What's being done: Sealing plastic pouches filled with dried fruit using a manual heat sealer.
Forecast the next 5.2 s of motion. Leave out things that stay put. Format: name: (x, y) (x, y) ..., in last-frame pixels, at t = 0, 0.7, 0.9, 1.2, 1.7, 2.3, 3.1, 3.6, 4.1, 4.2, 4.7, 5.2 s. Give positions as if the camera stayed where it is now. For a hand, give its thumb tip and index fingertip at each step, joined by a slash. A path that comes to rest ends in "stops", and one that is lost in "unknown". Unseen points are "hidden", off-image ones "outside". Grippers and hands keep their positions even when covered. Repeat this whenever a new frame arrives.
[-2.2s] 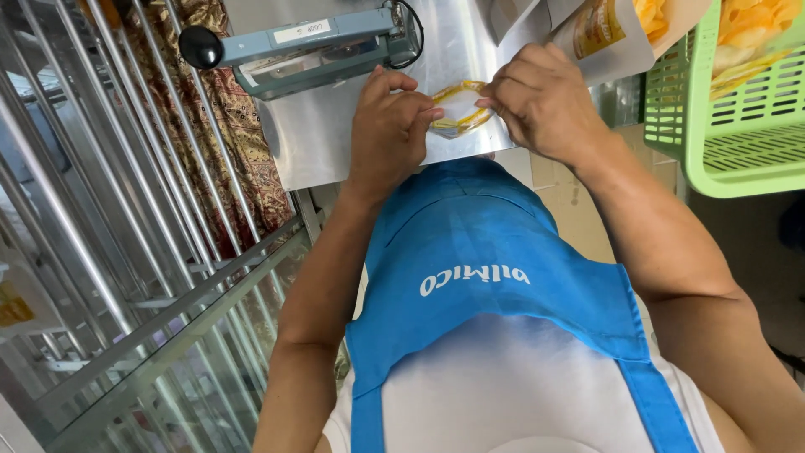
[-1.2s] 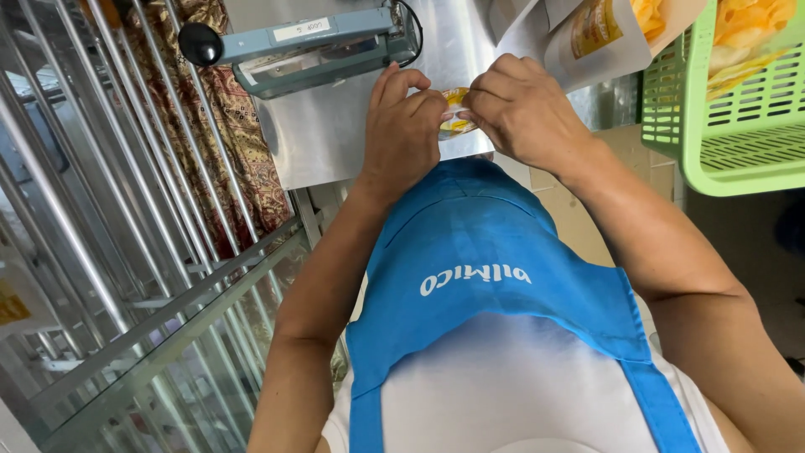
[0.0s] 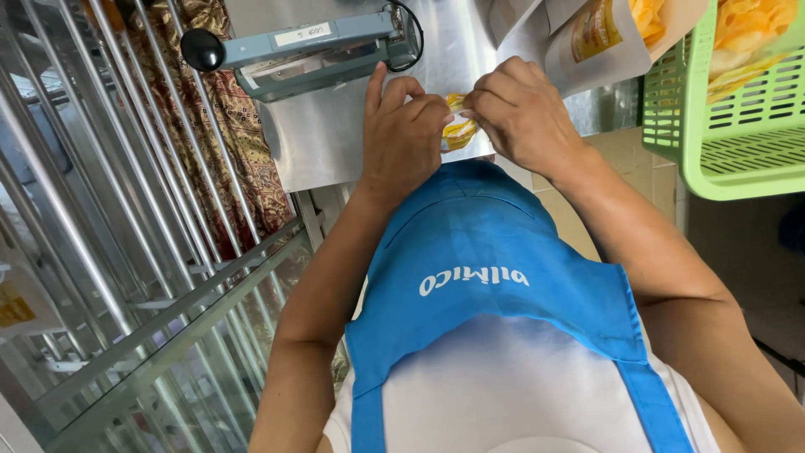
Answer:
white and yellow taro chips pouch: (458, 123) (449, 137) (446, 136) (435, 111) (423, 142) (399, 121) (466, 145) (452, 131) (439, 105) (439, 103) (431, 113) (437, 120)
left hand: (450, 113)/(440, 113) (416, 139)/(398, 135) (411, 136)/(392, 140) (397, 162)/(382, 124) (403, 161)/(415, 145) (371, 124)/(363, 84) (375, 118)/(366, 99) (353, 101)/(349, 115) (333, 115)/(351, 114) (340, 126)/(356, 137) (298, 115)/(324, 135) (320, 124)/(339, 140)
right hand: (471, 102)/(473, 103) (485, 113)/(499, 106) (485, 109)/(499, 106) (488, 112)/(483, 106) (483, 201)/(476, 167) (509, 138)/(501, 157) (526, 125)/(540, 141) (555, 88)/(562, 104) (533, 89)/(532, 98) (524, 92)/(525, 103) (552, 105)/(546, 118) (537, 68)/(547, 94)

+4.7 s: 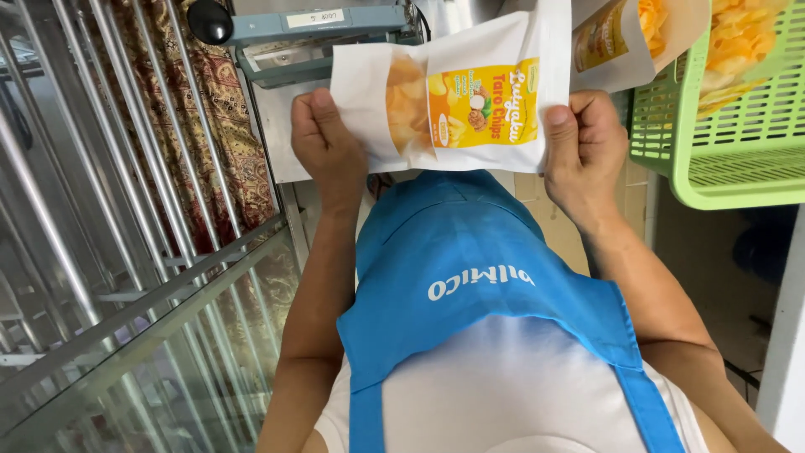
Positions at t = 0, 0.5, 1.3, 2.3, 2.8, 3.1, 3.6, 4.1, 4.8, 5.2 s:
white and yellow taro chips pouch: (625, 38) (625, 38) (625, 38) (625, 38) (625, 38) (625, 38) (625, 38) (530, 114) (475, 117) (475, 117)
left hand: (317, 94)/(339, 118) (336, 106)/(352, 126) (414, 182)/(443, 169) unknown
right hand: (568, 105)/(559, 118) (562, 64)/(566, 92) (505, 84)/(501, 75) (404, 162)/(397, 156) (412, 178)/(407, 173) (427, 170)/(425, 163) (606, 97)/(669, 65) (592, 133)/(589, 135) (525, 115)/(524, 110) (530, 116)/(528, 114)

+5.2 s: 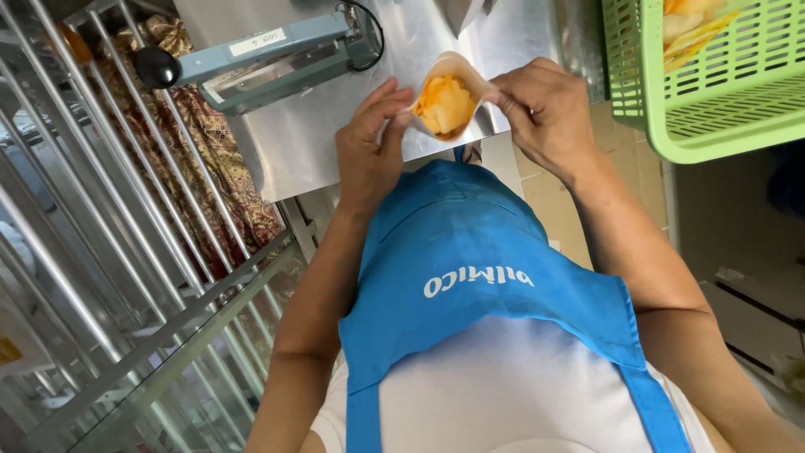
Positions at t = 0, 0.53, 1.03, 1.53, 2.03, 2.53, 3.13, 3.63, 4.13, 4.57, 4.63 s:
white and yellow taro chips pouch: (448, 101) (449, 108) (448, 109) (447, 114) (448, 106) (450, 106) (456, 110) (465, 111) (455, 105) (450, 93) (450, 92)
left hand: (406, 114)/(414, 101) (420, 119)/(425, 117) (426, 127)/(425, 113) (419, 120)/(418, 115) (429, 125)/(422, 111) (424, 120)/(427, 104) (427, 101)/(428, 100) (467, 130)/(454, 107) (433, 99)/(425, 106) (422, 86)/(412, 89) (418, 83)/(412, 84)
right hand: (484, 93)/(484, 91) (473, 116)/(477, 102) (468, 117)/(474, 101) (472, 115)/(477, 95) (465, 118)/(478, 98) (481, 92)/(488, 87) (490, 79)/(495, 74) (502, 77)/(502, 71) (476, 104)/(477, 77) (473, 73)/(485, 72) (473, 71)/(484, 70)

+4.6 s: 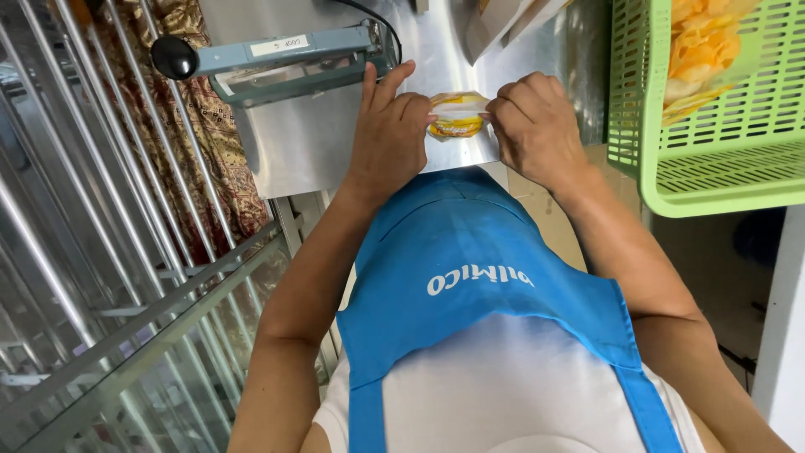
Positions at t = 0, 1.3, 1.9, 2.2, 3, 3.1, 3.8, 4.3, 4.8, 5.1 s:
white and yellow taro chips pouch: (457, 115) (467, 105) (469, 104) (466, 104) (470, 101) (470, 104) (450, 124) (449, 135) (461, 118) (461, 113)
left hand: (433, 110)/(426, 109) (449, 101)/(448, 115) (444, 101)/(448, 103) (443, 100)/(444, 100) (450, 95)/(449, 99) (454, 93)/(452, 95) (449, 123)/(440, 116) (434, 113)/(435, 124) (439, 111)/(428, 104) (441, 110)/(422, 106)
right hand: (487, 107)/(497, 107) (479, 95)/(492, 102) (486, 110)/(488, 87) (489, 92)/(500, 94) (491, 91)/(493, 96) (493, 85)/(493, 89) (461, 119)/(463, 112) (461, 113)/(476, 126) (479, 98)/(489, 100) (476, 97)/(488, 93)

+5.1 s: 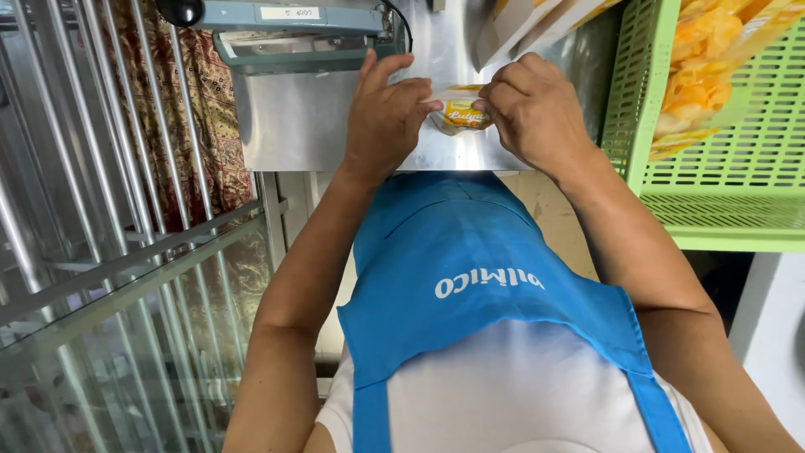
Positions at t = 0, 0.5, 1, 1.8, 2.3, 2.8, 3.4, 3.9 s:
white and yellow taro chips pouch: (460, 108) (470, 108) (471, 106) (481, 106) (476, 107) (468, 107) (436, 107) (442, 112)
left hand: (441, 102)/(423, 96) (451, 95)/(450, 100) (456, 96)/(459, 103) (459, 94)/(462, 109) (456, 98)/(457, 106) (445, 100)/(447, 102) (414, 110)/(400, 100) (394, 108)/(392, 111)
right hand: (478, 94)/(490, 93) (486, 95)/(494, 97) (483, 90)/(485, 101) (496, 93)/(503, 106) (494, 101)/(509, 109) (493, 103)/(505, 98) (475, 96)/(484, 94) (493, 100)/(499, 103)

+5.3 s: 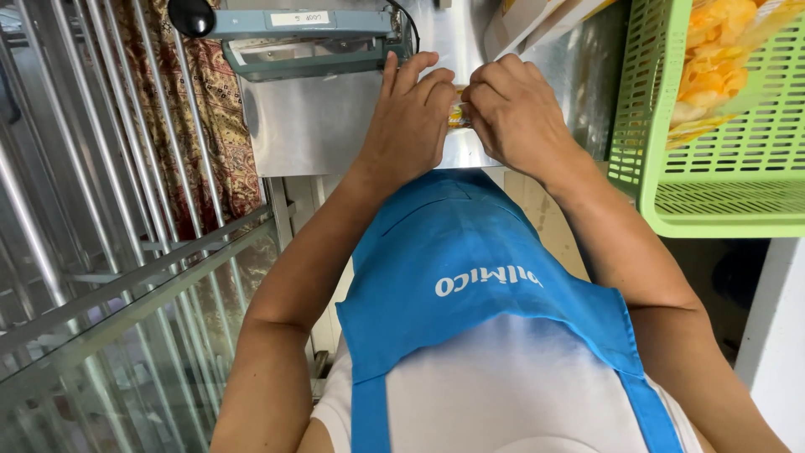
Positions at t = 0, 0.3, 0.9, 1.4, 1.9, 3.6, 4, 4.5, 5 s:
white and yellow taro chips pouch: (458, 108) (456, 109) (464, 109) (458, 110) (370, 138) hidden hidden hidden hidden
white and yellow taro chips pouch: (566, 19) (566, 19) (566, 19) (566, 19) (566, 19) (566, 19) outside (501, 114) (518, 121)
left hand: (444, 103)/(450, 103) (446, 101)/(451, 101) (433, 106)/(436, 100) (419, 109)/(409, 103) (341, 133)/(337, 135) outside (311, 113)/(321, 79) (481, 161)/(473, 101) (473, 120)/(486, 106)
right hand: (470, 99)/(472, 101) (466, 96)/(473, 102) (491, 100)/(512, 99) (503, 110)/(523, 101) (472, 114)/(478, 104) (525, 89)/(530, 88) (631, 3)/outside (508, 136)/(508, 130) (568, 133)/(557, 105)

